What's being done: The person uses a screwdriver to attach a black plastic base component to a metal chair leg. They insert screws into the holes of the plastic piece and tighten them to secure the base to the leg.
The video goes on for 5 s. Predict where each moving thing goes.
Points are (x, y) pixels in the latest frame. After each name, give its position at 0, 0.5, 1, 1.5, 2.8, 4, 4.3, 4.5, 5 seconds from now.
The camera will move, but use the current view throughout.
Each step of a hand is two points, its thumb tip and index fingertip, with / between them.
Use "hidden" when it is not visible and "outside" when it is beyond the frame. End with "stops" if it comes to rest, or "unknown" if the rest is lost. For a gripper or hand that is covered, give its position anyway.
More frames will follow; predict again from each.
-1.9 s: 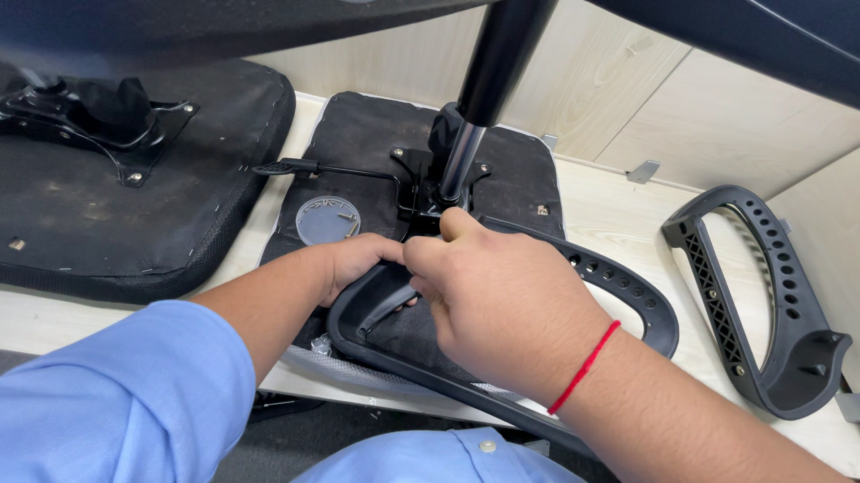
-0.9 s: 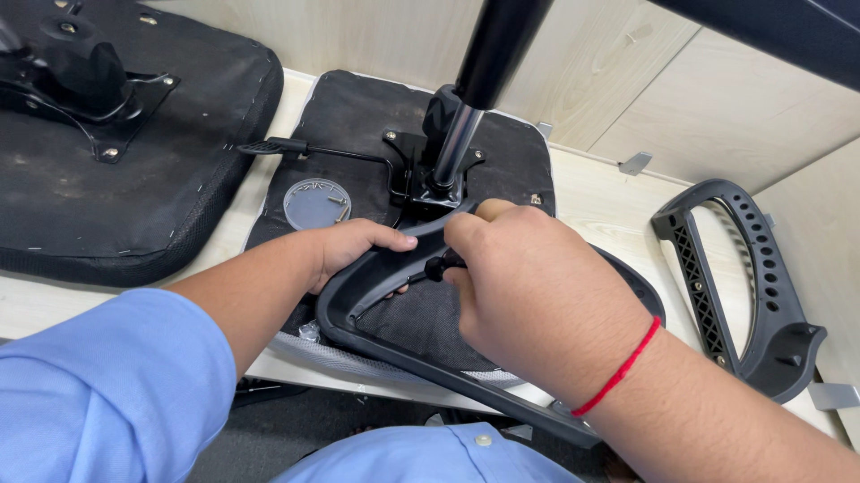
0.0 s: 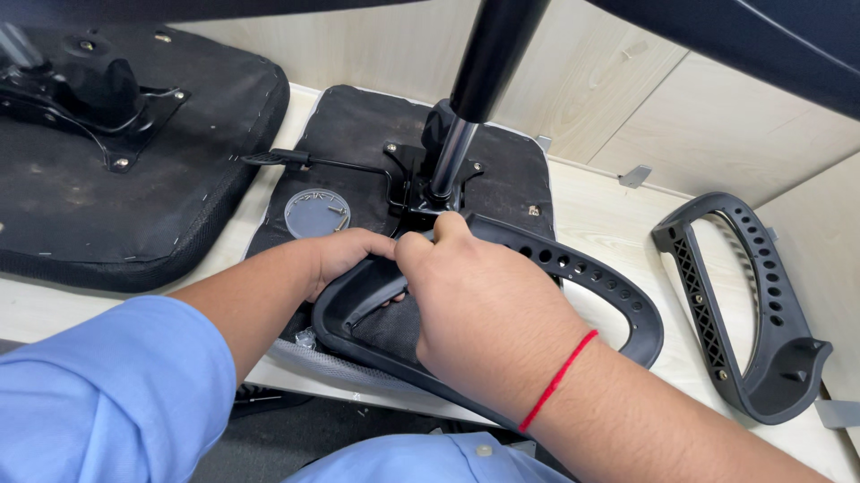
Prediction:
black-handled screwdriver: (481, 291) (501, 297) (465, 296) (469, 306) (476, 306) (518, 248) stops
black plastic loop armrest: (517, 248) (514, 248) (542, 244) (540, 224) stops
left hand: (406, 251)/(412, 277) (426, 223)/(421, 248) (438, 205)/(422, 206) (328, 177)/(330, 182) (347, 190)/(342, 191) (402, 223)/(413, 220) (404, 222)/(416, 221) (410, 226)/(421, 224) (409, 227)/(413, 221)
right hand: (448, 319)/(428, 276) (549, 268)/(548, 263) (517, 292)/(508, 296) (520, 300)/(512, 306) (529, 298)/(524, 302) (601, 243)/(577, 244) (602, 239)/(581, 238) (602, 231)/(588, 225) (603, 250)/(578, 226)

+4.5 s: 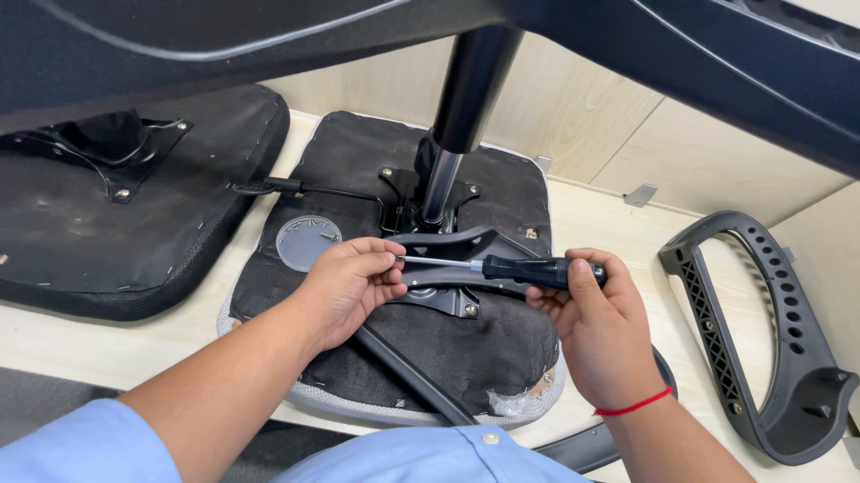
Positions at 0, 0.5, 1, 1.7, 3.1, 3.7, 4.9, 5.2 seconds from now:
black-handled screwdriver: (503, 268) (500, 273) (487, 263) (483, 276) (419, 289) (407, 287) (370, 235) (374, 232)
black plastic loop armrest: (504, 250) (504, 250) (504, 250) (504, 250) (517, 275) (493, 267) (539, 275) (551, 272)
small metal screw: (400, 258) (392, 263) (379, 243) (373, 262) (347, 287) (343, 288) (345, 276) (356, 283)
left hand: (391, 255)/(403, 252) (387, 257)/(393, 250) (375, 235)/(384, 234) (329, 262)/(325, 269) (343, 265)/(347, 276) (344, 266)/(348, 277) (349, 247)/(369, 269) (345, 247)/(369, 263)
right hand: (581, 262)/(567, 255) (582, 281)/(558, 255) (567, 272)/(555, 258) (555, 280)/(556, 258) (437, 312)/(450, 267) (425, 311)/(435, 268) (374, 259)/(370, 228) (385, 245)/(380, 216)

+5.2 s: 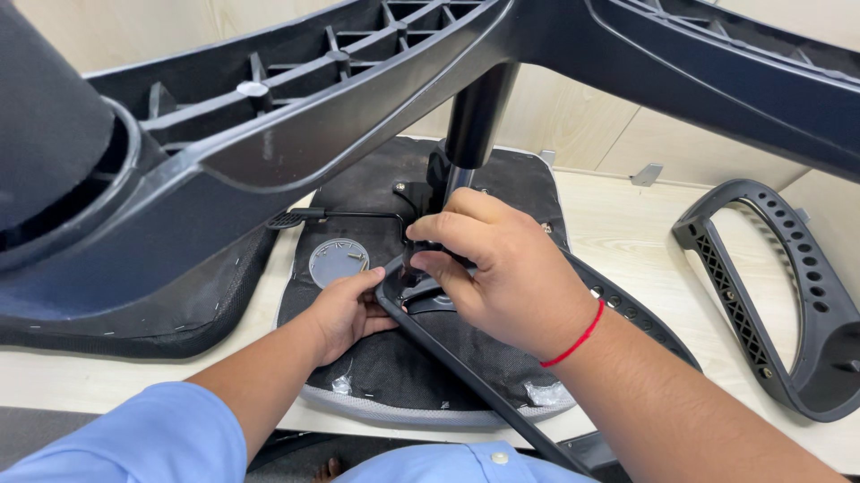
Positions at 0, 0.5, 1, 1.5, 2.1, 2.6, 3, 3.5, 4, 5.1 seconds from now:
black-handled screwdriver: (415, 255) (432, 264) (417, 280) (431, 247) (502, 231) (530, 225) (537, 224) (543, 222) (546, 218) (542, 233)
black plastic loop armrest: (585, 274) (575, 271) (571, 283) (564, 286) (547, 271) stops
small metal screw: (404, 303) (403, 304) (402, 304) (400, 305) (413, 271) (420, 252) (419, 247) (421, 241) (417, 234) (428, 254)
left hand: (378, 267)/(402, 279) (378, 268)/(402, 284) (378, 272)/(400, 288) (377, 271)/(399, 289) (373, 273)/(371, 272) (408, 252)/(417, 249) (402, 245)/(418, 240) (408, 236)/(412, 231) (408, 234)/(412, 229) (379, 262)/(379, 273)
right hand: (426, 265)/(419, 241) (423, 278)/(432, 261) (416, 275)/(426, 251) (440, 259)/(441, 228) (529, 236)/(557, 200) (580, 223)/(622, 197) (588, 224)/(634, 199) (597, 223)/(646, 197) (600, 225)/(650, 198) (601, 227)/(637, 205)

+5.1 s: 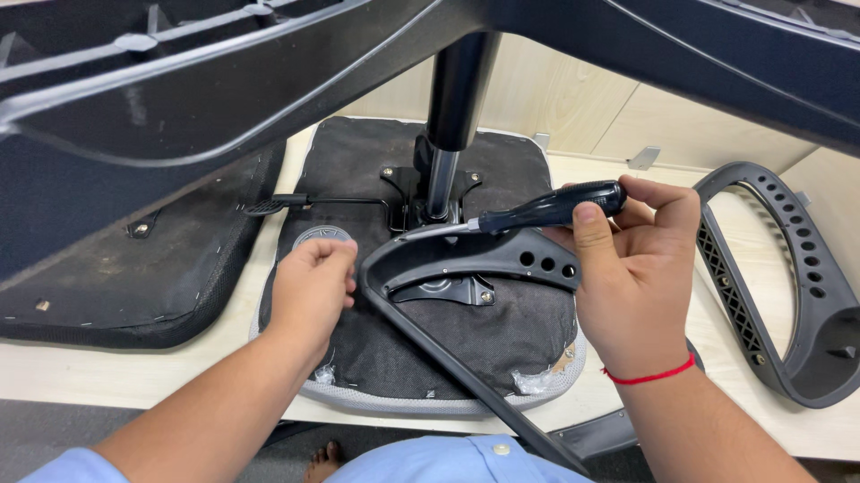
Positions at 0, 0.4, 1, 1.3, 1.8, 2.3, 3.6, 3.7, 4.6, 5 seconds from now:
black-handled screwdriver: (521, 215) (514, 233) (468, 253) (445, 261) (431, 267) (422, 268) (367, 238) (369, 243) (350, 263) (377, 258)
black plastic loop armrest: (524, 255) (525, 262) (448, 237) (440, 238) (544, 253) (538, 251) (537, 253) (537, 252) (525, 252) (536, 251)
small metal screw: (402, 237) (401, 262) (383, 282) (381, 288) hidden hidden hidden hidden hidden hidden
left hand: (358, 246)/(359, 258) (390, 293)/(384, 291) (388, 293)/(381, 268) (388, 294)/(376, 265) (388, 296)/(375, 270) (387, 295)/(385, 276) stops
right hand: (583, 207)/(621, 183) (568, 223)/(603, 201) (495, 271)/(524, 234) (462, 280)/(486, 242) (448, 283)/(467, 247) (431, 285)/(445, 247) (358, 262)/(381, 253) (355, 269)/(371, 252) (342, 293)/(359, 274) (359, 285)/(391, 262)

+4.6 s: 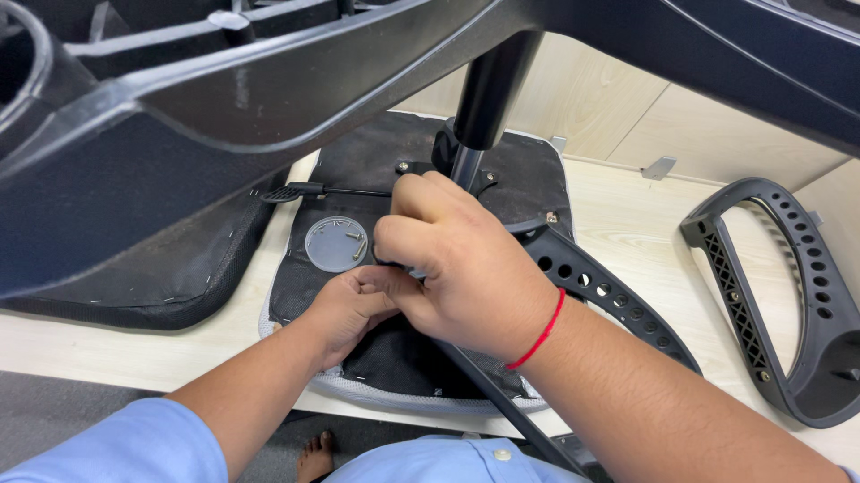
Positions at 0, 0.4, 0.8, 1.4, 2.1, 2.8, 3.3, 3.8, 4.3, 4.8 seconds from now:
black-handled screwdriver: (383, 255) (409, 251) (441, 233) (469, 239) (422, 231) (422, 226) (435, 219) hidden hidden hidden
black plastic loop armrest: (551, 255) (562, 254) (498, 257) (521, 247) (584, 265) (589, 261) (586, 254) (566, 241) (567, 253) (572, 254)
left hand: (401, 294)/(406, 276) (404, 292)/(404, 276) (391, 270)/(401, 275) (390, 260)/(405, 273) (390, 261)/(402, 260) (394, 259)/(404, 268) (395, 260)/(404, 268) (399, 257)/(406, 267) (404, 260)/(407, 264) (402, 264)/(411, 258)
right hand: (373, 284)/(393, 266) (389, 278)/(423, 256) (444, 242)/(451, 216) (481, 247)/(486, 233) (405, 249)/(421, 223) (414, 232)/(411, 212) (418, 232)/(433, 213) (423, 269)/(414, 225) (417, 280)/(405, 230) (417, 264)/(405, 222)

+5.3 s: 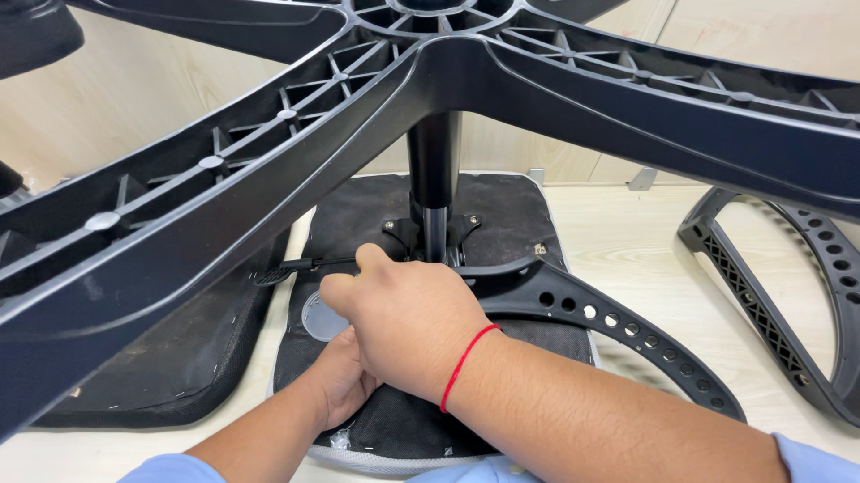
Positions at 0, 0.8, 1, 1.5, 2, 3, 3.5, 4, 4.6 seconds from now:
black-handled screwdriver: hidden hidden (405, 334) (554, 349) (506, 370) (443, 423) (450, 433) (483, 364) (461, 226)
black plastic loop armrest: (544, 291) (541, 297) (560, 298) (546, 299) (564, 306) stops
black plastic loop armrest with lattice bar: (841, 284) (841, 284) (841, 284) (841, 284) (841, 284) (736, 277) (729, 305) (847, 312) (707, 252)
left hand: (393, 330)/(402, 316) (395, 337)/(399, 325) (385, 324)/(394, 330) (387, 343)/(374, 319) (524, 358)/(529, 364) (487, 453)/(446, 446) (495, 467)/(447, 468) (527, 393)/(486, 392) (512, 222)/(498, 233)
right hand: (363, 329)/(356, 308) (360, 321)/(360, 304) (400, 279)/(403, 273) (618, 383)/(613, 368) (536, 447)/(527, 399) (726, 335)/(751, 345) (713, 340)/(740, 368) (755, 396)/(781, 421) (770, 459)/(751, 411)

